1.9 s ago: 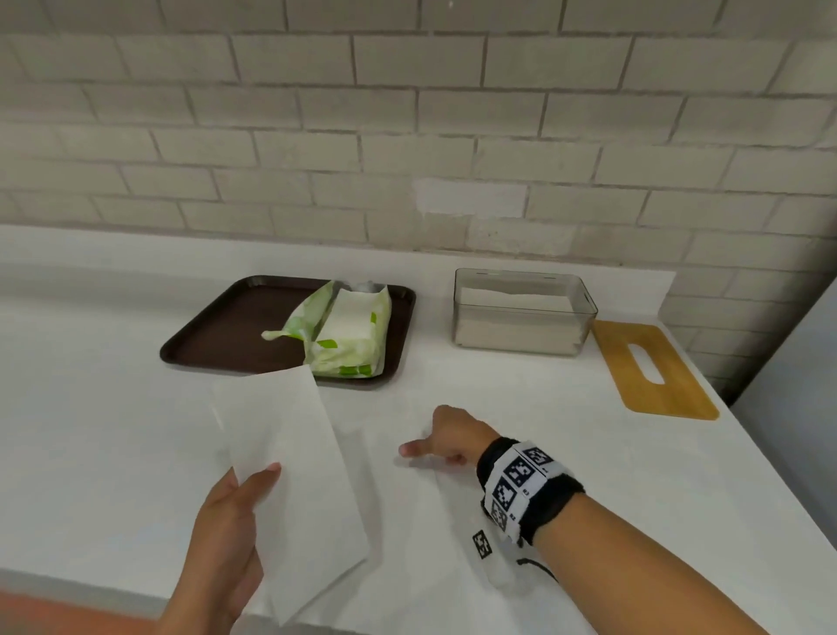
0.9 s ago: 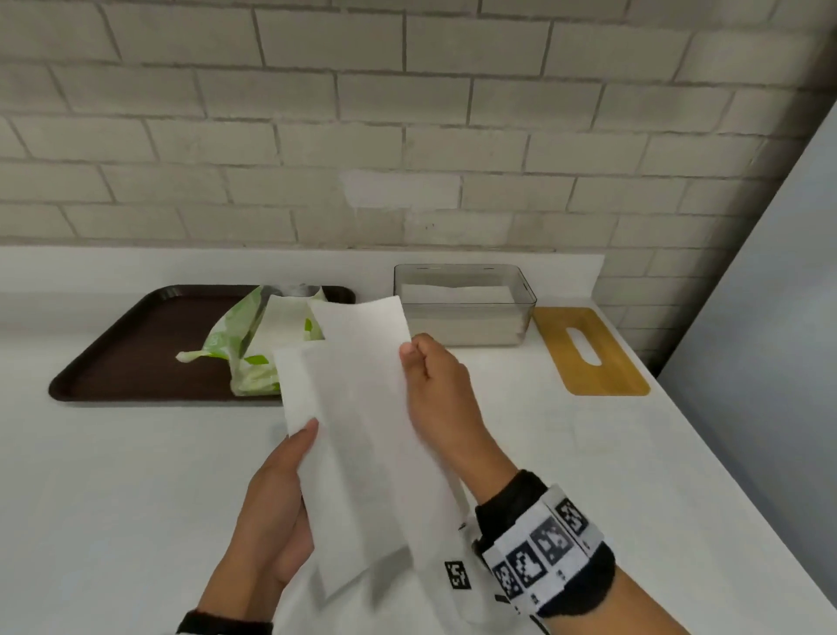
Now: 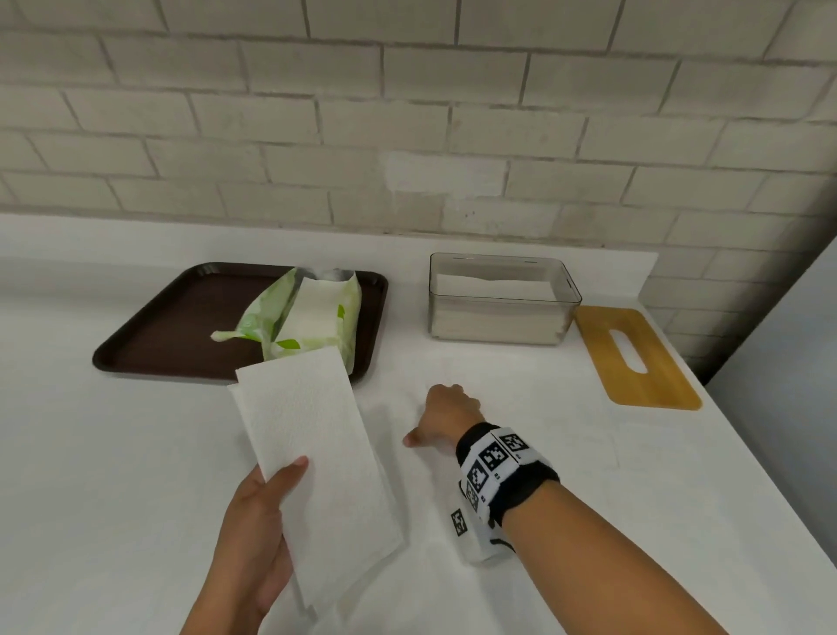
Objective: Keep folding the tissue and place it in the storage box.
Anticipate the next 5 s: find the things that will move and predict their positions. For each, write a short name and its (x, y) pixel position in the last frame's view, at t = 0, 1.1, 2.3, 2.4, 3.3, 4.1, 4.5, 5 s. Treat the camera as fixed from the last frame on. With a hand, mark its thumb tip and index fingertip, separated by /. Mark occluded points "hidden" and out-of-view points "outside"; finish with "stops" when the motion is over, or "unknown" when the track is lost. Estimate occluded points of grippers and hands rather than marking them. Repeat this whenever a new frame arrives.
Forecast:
stack of folded white tissues: (320, 471) (449, 435) (400, 450) (401, 450) (500, 422) (505, 460) (541, 430) (519, 395)
white tissue sheet: hidden hidden (489, 343) (473, 412) hidden hidden hidden hidden
left hand: (308, 458)/(321, 440) (423, 392)/(453, 387) (372, 409)/(385, 396) (390, 388)/(407, 381) (487, 364)/(484, 349) (440, 456)/(453, 433) (513, 448)/(518, 425) (487, 410)/(499, 374)
right hand: (401, 440)/(434, 409) (469, 365)/(476, 383) (529, 278)/(512, 305) (509, 308)/(502, 343) (496, 444)/(501, 405) (559, 491)/(556, 445) (570, 375)/(597, 348) (522, 374)/(555, 348)

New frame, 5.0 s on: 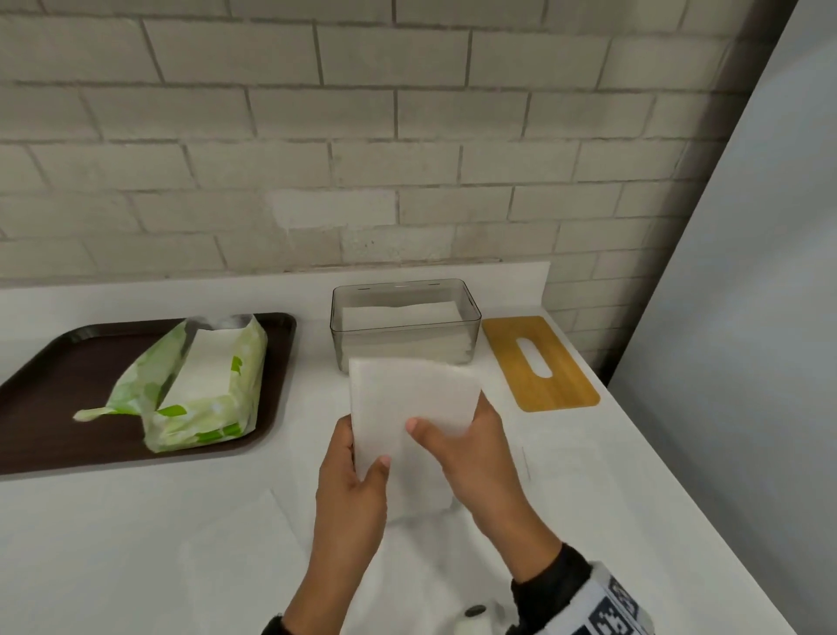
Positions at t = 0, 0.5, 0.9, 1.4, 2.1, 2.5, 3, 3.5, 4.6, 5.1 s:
stack of folded white tissues: (408, 432) (406, 448) (408, 443) (243, 424) (193, 553) (338, 492) (261, 510) (93, 594) (387, 456) (389, 450)
white tissue sheet: hidden hidden hidden hidden (327, 437) (360, 370) hidden hidden hidden hidden
white tissue sheet: (246, 563) (246, 563) (246, 563) hidden hidden hidden hidden (249, 624) hidden hidden
left hand: (384, 451)/(387, 413) (383, 475)/(390, 418) (389, 459)/(384, 414) (243, 418)/(223, 399) (179, 525)/(189, 512) (308, 451)/(323, 437) (218, 478)/(239, 464) (46, 564)/(75, 532) (379, 428)/(377, 410) (362, 408)/(357, 390)
right hand: (406, 410)/(432, 380) (417, 435)/(437, 392) (424, 440)/(431, 395) (363, 456)/(352, 446) (334, 401)/(328, 392) (375, 373)/(377, 405) (327, 426)/(329, 426) (265, 543)/(280, 501) (406, 408)/(405, 378) (403, 490)/(404, 457)

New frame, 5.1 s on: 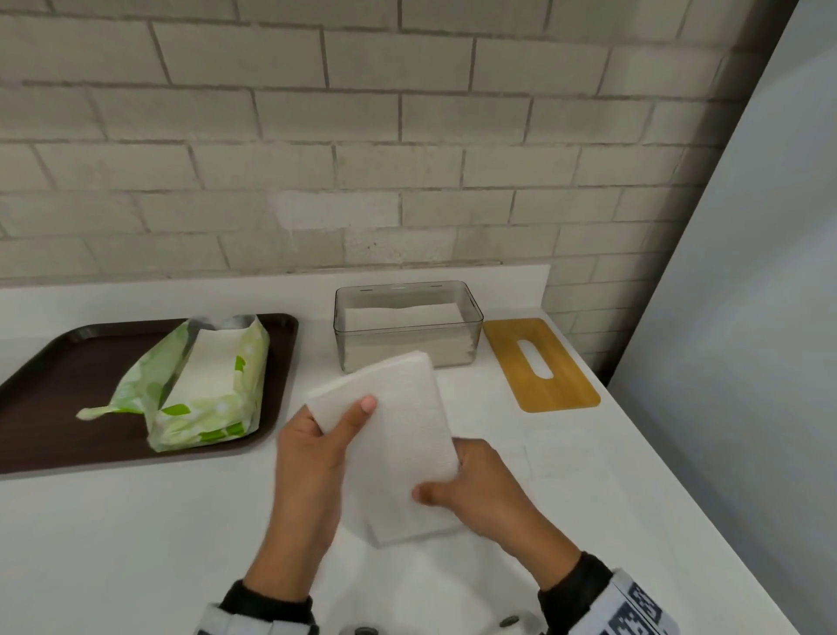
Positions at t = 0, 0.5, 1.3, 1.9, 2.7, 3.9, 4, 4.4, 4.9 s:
stack of folded white tissues: (396, 448) (411, 485) (433, 476) (415, 402) (281, 498) (389, 479) (361, 486) (291, 518) (342, 517)
left hand: (370, 405)/(365, 388) (334, 496)/(347, 483) (373, 509)/(361, 474) (397, 414)/(382, 383) (256, 470)/(237, 433) (362, 445)/(373, 426) (336, 462)/(346, 435) (269, 495)/(279, 471) (318, 492)/(332, 467)
right hand: (409, 488)/(410, 455) (471, 474)/(473, 468) (500, 464)/(500, 451) (431, 381)/(441, 342) (363, 437)/(391, 398) (385, 387)/(398, 402) (441, 338)/(441, 350) (461, 408)/(493, 417) (445, 416)/(492, 390)

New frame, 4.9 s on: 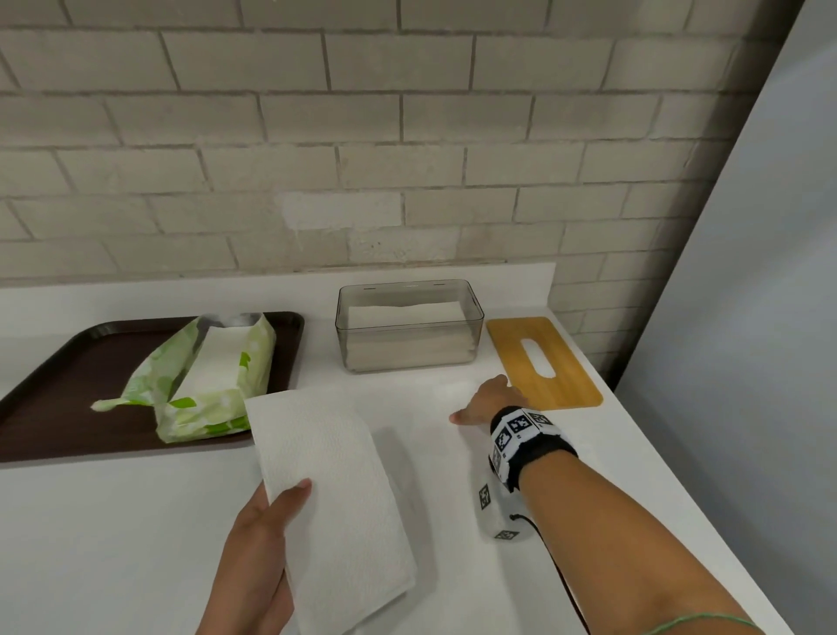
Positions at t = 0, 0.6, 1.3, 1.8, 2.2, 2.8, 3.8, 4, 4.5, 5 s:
stack of folded white tissues: (333, 508) (358, 469) (427, 523) (388, 495) (404, 518) (417, 509) (410, 452) (411, 442) (393, 457) (415, 501)
white tissue sheet: (471, 465) (522, 321) hidden hidden hidden hidden hidden hidden hidden hidden
left hand: (311, 483)/(325, 459) (331, 435)/(350, 415) (386, 449)/(420, 443) (324, 484)/(312, 450) (331, 538)/(338, 501) (404, 529)/(406, 502) (397, 454)/(387, 422) (402, 448)/(388, 414) (344, 443)/(316, 410) (342, 524)/(352, 483)
right hand: (444, 413)/(494, 389) (533, 273)/(507, 289) (436, 418)/(443, 418) (473, 524)/(482, 510) (492, 532)/(487, 502) (450, 428)/(464, 402) (425, 446)/(436, 407) (425, 439)/(440, 398) (459, 495)/(458, 481) (479, 519)/(473, 490)

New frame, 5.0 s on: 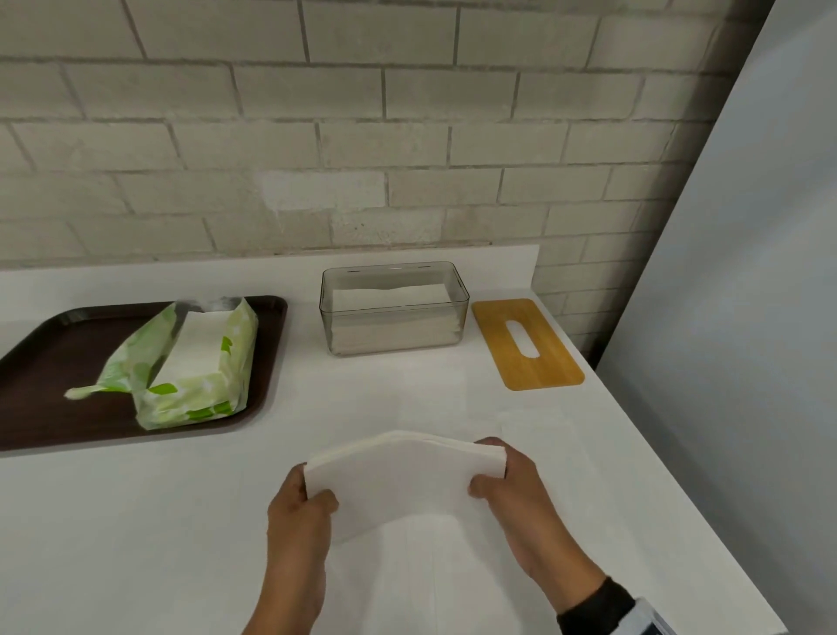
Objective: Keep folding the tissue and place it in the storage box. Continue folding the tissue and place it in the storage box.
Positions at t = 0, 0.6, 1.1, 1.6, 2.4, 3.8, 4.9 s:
stack of folded white tissues: (403, 479) (410, 476) (397, 397) (406, 411) (638, 419) (376, 297) (391, 298)
loose bunch of folded white tissues: hidden hidden hidden hidden hidden (281, 425) (280, 491)
left hand: (331, 504)/(340, 463) (343, 475)/(346, 455) (390, 368)/(362, 326) (390, 432)/(390, 401) (436, 398)/(456, 392) (285, 471)/(268, 461) (268, 475)/(267, 447)
right hand: (466, 493)/(460, 466) (473, 472)/(464, 442) (417, 389)/(413, 363) (413, 423)/(414, 395) (642, 415)/(634, 396) (393, 291)/(383, 285) (369, 463)/(362, 450)

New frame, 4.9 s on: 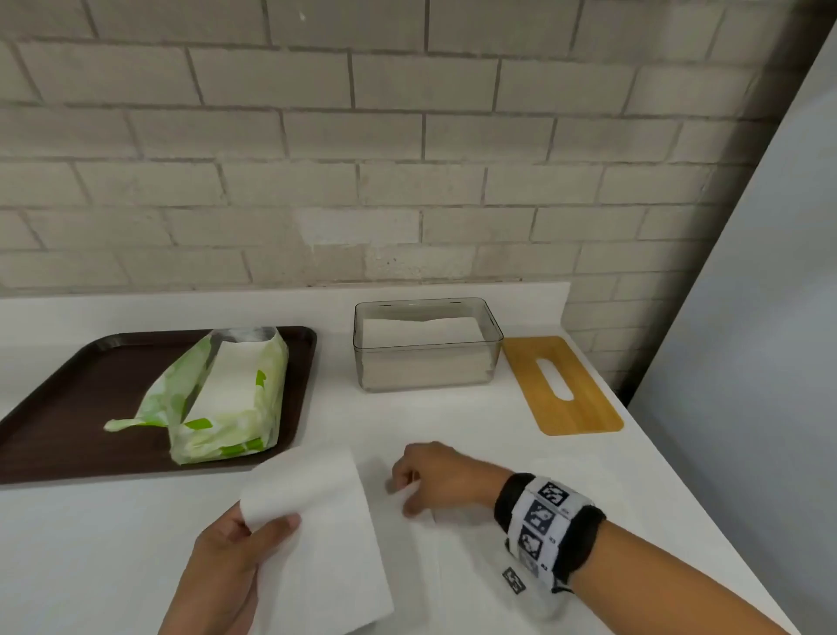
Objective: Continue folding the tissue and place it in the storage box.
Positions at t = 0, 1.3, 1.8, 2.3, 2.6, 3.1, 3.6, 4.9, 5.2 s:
loose bunch of folded white tissues: (318, 543) (390, 526) (389, 499) (454, 547) (432, 540) (413, 518) (415, 510) (387, 507) (434, 519)
white tissue sheet: hidden hidden hidden hidden hidden (593, 550) (510, 515) hidden hidden
left hand: (306, 526)/(305, 494) (377, 510)/(396, 484) (378, 474)/(395, 456) (418, 478)/(459, 478) (417, 511)/(423, 492) (403, 497)/(410, 477) (419, 471)/(429, 469) (368, 469)/(373, 454) (389, 456)/(397, 448)
right hand: (404, 511)/(397, 497) (580, 511)/(584, 485) (571, 490)/(575, 479) (478, 423)/(473, 427) (549, 434)/(541, 431) (589, 503)/(585, 475) (511, 394)/(506, 403) (505, 447)/(506, 451) (465, 398)/(458, 406)

